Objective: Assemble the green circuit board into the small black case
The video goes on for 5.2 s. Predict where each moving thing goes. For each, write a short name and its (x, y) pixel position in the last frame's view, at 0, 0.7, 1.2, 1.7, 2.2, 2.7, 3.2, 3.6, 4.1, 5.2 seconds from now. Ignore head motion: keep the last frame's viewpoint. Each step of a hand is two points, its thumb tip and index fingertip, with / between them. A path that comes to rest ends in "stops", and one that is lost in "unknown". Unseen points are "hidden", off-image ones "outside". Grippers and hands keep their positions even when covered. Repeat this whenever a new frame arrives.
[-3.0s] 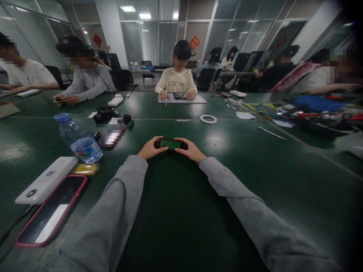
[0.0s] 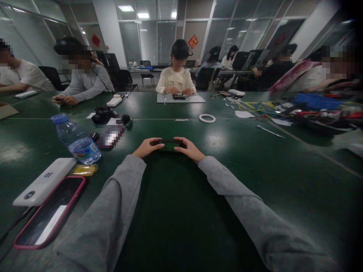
left hand: (163, 146)/(162, 140) (164, 143)/(163, 140) (163, 148)/(161, 137) (162, 151)/(160, 138) (161, 146)/(158, 137) (159, 143)/(158, 135) (157, 139)/(159, 135) (156, 139)/(159, 135) (156, 139)/(159, 136) (157, 142)/(158, 137)
right hand: (175, 149)/(174, 138) (179, 146)/(176, 137) (175, 149)/(174, 136) (177, 142)/(175, 139) (174, 150)/(175, 141) (173, 152)/(174, 141) (170, 154)/(172, 141) unknown

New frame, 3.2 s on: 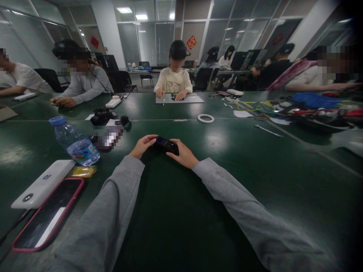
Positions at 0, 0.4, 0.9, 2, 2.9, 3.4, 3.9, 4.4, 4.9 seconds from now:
small black case: (167, 146) (166, 146) (167, 145) (166, 146) (166, 146) (179, 132) (180, 137) (175, 139) (173, 142)
left hand: (156, 140)/(157, 136) (155, 140)/(157, 136) (155, 140)/(157, 136) (155, 143)/(156, 137) (155, 144)/(156, 138) (151, 135)/(152, 133) (160, 149)/(157, 135) (159, 147)/(158, 135) (157, 145)/(158, 136)

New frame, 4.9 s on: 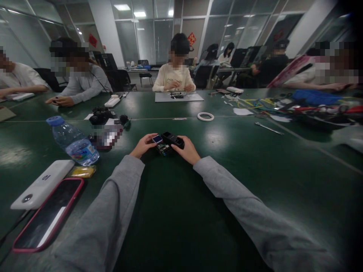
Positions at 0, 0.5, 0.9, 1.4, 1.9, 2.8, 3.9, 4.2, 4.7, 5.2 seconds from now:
small black case: (173, 141) (173, 141) (172, 142) (172, 141) (169, 143) stops
right hand: (173, 145)/(177, 137) (174, 144)/(178, 137) (175, 146)/(176, 136) (173, 145)/(174, 136) (174, 144)/(168, 139) (171, 149)/(168, 143) (165, 159)/(168, 146) (165, 158)/(168, 145) (166, 157)/(167, 144) (167, 154)/(167, 142)

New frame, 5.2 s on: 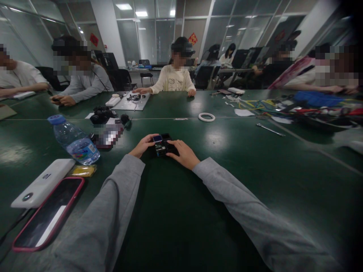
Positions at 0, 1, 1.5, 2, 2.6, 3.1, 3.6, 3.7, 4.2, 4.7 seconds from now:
small black case: (169, 144) (169, 144) (169, 144) (169, 144) (169, 141) (169, 142) (169, 143) (169, 143) (175, 139) (176, 139)
right hand: (168, 154)/(168, 142) (168, 155)/(168, 142) (168, 154)/(168, 142) (168, 154)/(168, 142) (171, 151)/(171, 138) (171, 151)/(169, 139) (170, 152)/(169, 141) (170, 152)/(169, 140) (179, 141)/(180, 135) (176, 143)/(182, 135)

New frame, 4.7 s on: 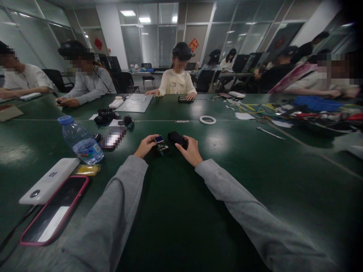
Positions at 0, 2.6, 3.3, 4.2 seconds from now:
left hand: (158, 143)/(159, 136) (159, 144)/(160, 138) (160, 140)/(162, 137) (153, 135)/(159, 136)
right hand: (178, 144)/(183, 137) (254, 156)/(266, 142) (171, 149)/(169, 142) (172, 145)/(173, 142)

